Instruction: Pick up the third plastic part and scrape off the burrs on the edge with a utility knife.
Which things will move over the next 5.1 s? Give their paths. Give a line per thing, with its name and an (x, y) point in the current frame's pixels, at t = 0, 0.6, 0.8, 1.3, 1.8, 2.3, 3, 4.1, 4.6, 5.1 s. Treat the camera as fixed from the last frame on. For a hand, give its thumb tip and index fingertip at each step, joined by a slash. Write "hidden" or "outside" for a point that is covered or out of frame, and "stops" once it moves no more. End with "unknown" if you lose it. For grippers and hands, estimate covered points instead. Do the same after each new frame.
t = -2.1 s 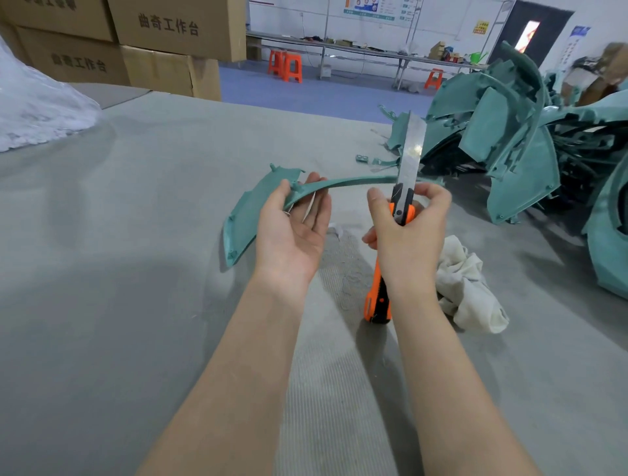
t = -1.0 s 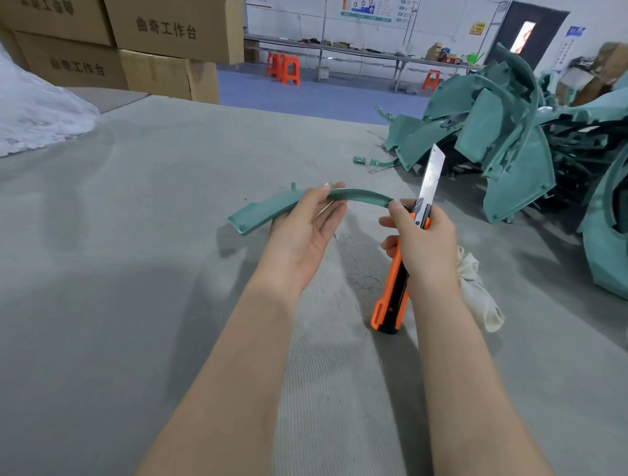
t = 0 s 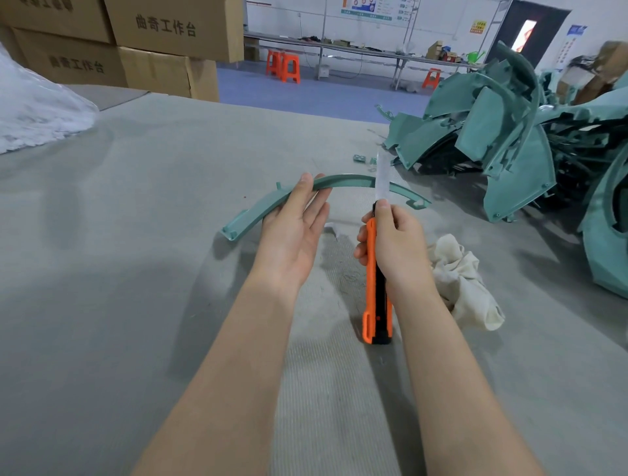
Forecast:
curved green plastic part: (286, 194) (289, 194) (289, 194) (294, 187) (299, 179) (339, 145) (333, 221) (333, 185) (337, 187) (331, 185)
orange and black utility knife: (379, 243) (353, 249) (342, 252) (402, 231) (395, 219) (421, 216) (413, 248) (403, 239) (407, 239) (408, 232)
left hand: (311, 178)/(319, 174) (319, 181)/(334, 187) (326, 181)/(326, 206) (325, 172)/(330, 172) (359, 179)/(355, 189) (326, 190)/(312, 134) (302, 222)/(326, 211) (316, 198)/(320, 198) (327, 209)/(337, 214) (321, 212)/(330, 221)
right hand: (382, 199)/(363, 220) (346, 200)/(332, 226) (334, 201)/(324, 230) (391, 182)/(412, 190) (363, 187)/(371, 196) (432, 159)/(407, 175) (410, 194)/(403, 214) (386, 216)/(391, 200) (389, 214)/(395, 197) (387, 212)/(392, 193)

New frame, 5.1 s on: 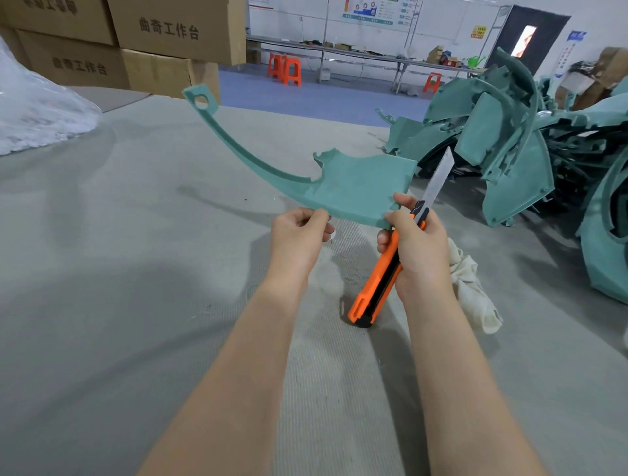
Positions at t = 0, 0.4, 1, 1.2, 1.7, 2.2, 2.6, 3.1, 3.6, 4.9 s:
curved green plastic part: (332, 188) (333, 189) (331, 190) (328, 190) (338, 191) (328, 202) (324, 202) (320, 199) (325, 201) (332, 200)
orange and black utility knife: (408, 236) (410, 236) (410, 235) (409, 235) (413, 239) (421, 234) (415, 232) (383, 228) (382, 227) (369, 238)
left hand: (322, 216)/(331, 225) (326, 217)/(332, 226) (328, 217)/(334, 226) (328, 219)/(335, 228) (303, 195)/(308, 216) (316, 197)/(319, 200) (317, 207)/(322, 196) (311, 203)/(310, 201) (321, 206)/(317, 202) (320, 212)/(323, 203)
right hand: (387, 216)/(393, 197) (390, 217)/(395, 197) (390, 215)/(393, 197) (390, 215)/(392, 196) (396, 218)/(399, 201) (404, 205)/(407, 198) (410, 185)/(406, 198) (378, 188)/(371, 225) (374, 188)/(370, 229) (352, 197)/(354, 236)

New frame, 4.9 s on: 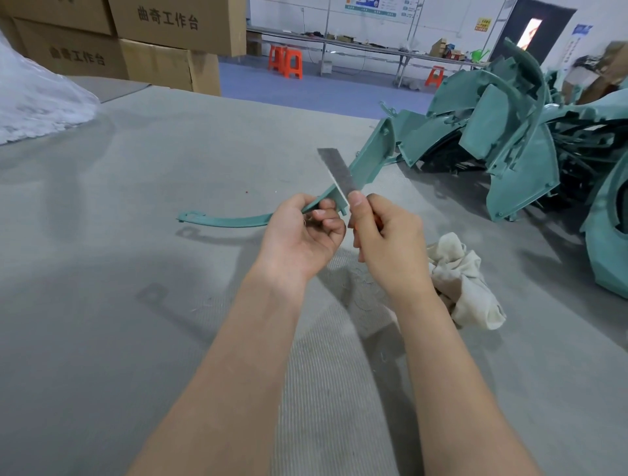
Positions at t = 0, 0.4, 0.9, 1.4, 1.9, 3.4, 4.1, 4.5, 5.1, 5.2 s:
curved green plastic part: (334, 192) (333, 193) (331, 193) (320, 192) (319, 192) (316, 183) (379, 182) (355, 189) (318, 180) (321, 180)
orange and black utility knife: (371, 231) (375, 225) (374, 228) (369, 233) (367, 234) (394, 218) (420, 224) (404, 220) (388, 225) (387, 224)
left hand: (321, 205)/(324, 195) (321, 204)/(320, 197) (317, 204)/(317, 196) (307, 199)/(302, 196) (307, 196)/(303, 194) (304, 189)/(307, 190) (367, 234)/(390, 195) (355, 176)/(372, 200) (327, 178)/(329, 178) (329, 177)/(333, 178)
right hand: (354, 189)/(355, 229) (361, 186)/(364, 226) (358, 188)/(360, 228) (354, 192)/(355, 234) (351, 195)/(353, 239) (379, 173)/(379, 210) (405, 186)/(407, 201) (382, 189)/(384, 202) (384, 174)/(377, 227) (384, 176)/(377, 229)

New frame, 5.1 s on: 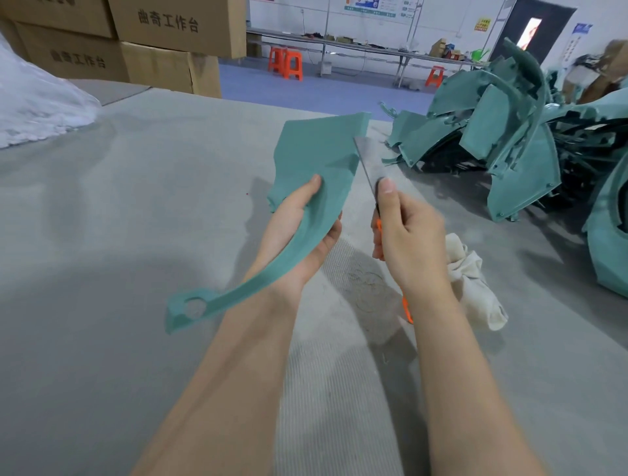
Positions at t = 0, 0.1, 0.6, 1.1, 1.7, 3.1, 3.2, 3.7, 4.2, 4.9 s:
curved green plastic part: (319, 182) (322, 181) (329, 187) (327, 188) (326, 190) (302, 185) (297, 186) (281, 182) (298, 171) (310, 171)
orange and black utility knife: (390, 226) (389, 225) (384, 228) (380, 231) (377, 234) (343, 247) (337, 250) (315, 265) (369, 234) (387, 233)
left hand: (328, 179)/(330, 179) (330, 178)/(334, 180) (336, 178)/(346, 183) (337, 178)/(347, 184) (334, 182)/(346, 185) (306, 178)/(312, 183) (302, 179)/(309, 185) (287, 172)/(297, 179) (300, 164)/(313, 168) (313, 166)/(323, 170)
right hand: (386, 175)/(379, 229) (385, 177)/(379, 230) (374, 183)/(373, 240) (364, 188)/(366, 240) (361, 189)/(366, 243) (314, 215)/(334, 259) (310, 218)/(332, 261) (284, 237)/(312, 280) (320, 212)/(330, 219) (354, 208)/(354, 224)

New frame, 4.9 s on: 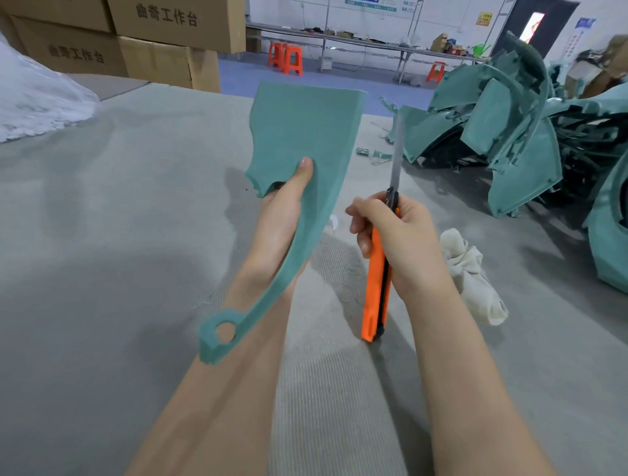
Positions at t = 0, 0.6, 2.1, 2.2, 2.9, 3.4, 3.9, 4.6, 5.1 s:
curved green plastic part: (308, 165) (297, 160) (321, 178) (321, 178) (304, 176) (282, 179) (293, 177) (327, 184) (316, 182)
orange and black utility knife: (386, 228) (367, 242) (372, 227) (372, 227) (369, 233) (352, 236) (347, 233) (400, 214) (406, 218)
left hand: (311, 160)/(321, 164) (300, 156)/(314, 167) (327, 172)/(333, 177) (327, 171)/(332, 176) (309, 170)/(315, 174) (290, 166)/(298, 175) (300, 164)/(302, 169) (340, 179)/(341, 182) (326, 176)/(327, 177)
right hand: (353, 203)/(352, 218) (326, 224)/(328, 232) (356, 185)/(355, 232) (356, 184)/(354, 233) (347, 190)/(346, 227) (335, 193)/(321, 235) (310, 210)/(331, 238) (379, 176)/(392, 219) (370, 173)/(384, 209)

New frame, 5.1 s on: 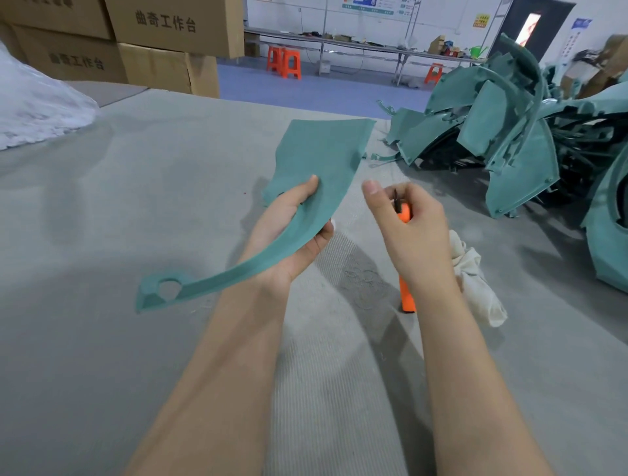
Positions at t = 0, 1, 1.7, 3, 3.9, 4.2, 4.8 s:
curved green plastic part: (314, 186) (311, 167) (301, 159) (298, 185) (342, 187) (344, 190) (332, 193)
orange and black utility knife: (403, 221) (390, 220) (383, 225) (410, 218) (413, 212) (417, 213) (426, 222)
left hand: (324, 181)/(324, 182) (315, 163)/(326, 179) (309, 155)/(323, 174) (323, 184)/(327, 182) (343, 202)/(360, 193) (342, 203)/(362, 201) (314, 202)/(319, 208)
right hand: (367, 177)/(382, 213) (354, 206)/(356, 224) (338, 219)/(342, 233) (390, 168)/(388, 192) (434, 162)/(409, 192) (439, 164)/(409, 203) (457, 148)/(407, 185)

